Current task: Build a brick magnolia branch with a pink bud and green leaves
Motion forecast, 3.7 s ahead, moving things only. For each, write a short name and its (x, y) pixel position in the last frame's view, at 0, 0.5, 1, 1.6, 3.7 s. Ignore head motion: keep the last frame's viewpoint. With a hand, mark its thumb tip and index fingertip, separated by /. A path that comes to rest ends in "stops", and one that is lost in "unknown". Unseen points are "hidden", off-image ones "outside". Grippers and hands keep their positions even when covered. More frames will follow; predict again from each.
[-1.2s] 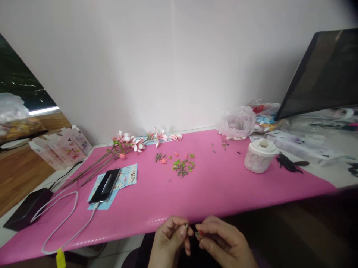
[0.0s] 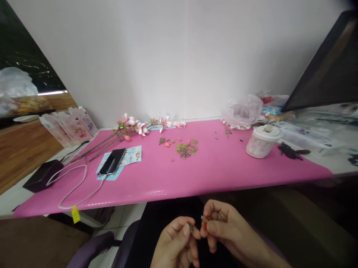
small red and green brick assembly: (206, 222) (199, 230) (199, 236) (201, 245) hidden
small olive brick connector: (191, 227) (194, 233) (195, 234) (198, 242) hidden
left hand: (190, 224)/(195, 223) (192, 231)/(194, 222) (195, 236)/(195, 226) (195, 244)/(197, 235) unknown
right hand: (203, 224)/(205, 220) (203, 233)/(205, 233) (206, 238)/(204, 245) (202, 246)/(207, 249) unknown

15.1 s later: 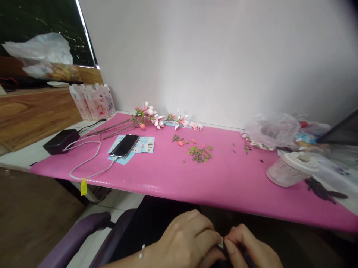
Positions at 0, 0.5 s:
left hand: (225, 254)/(221, 241) (205, 197)/(206, 201)

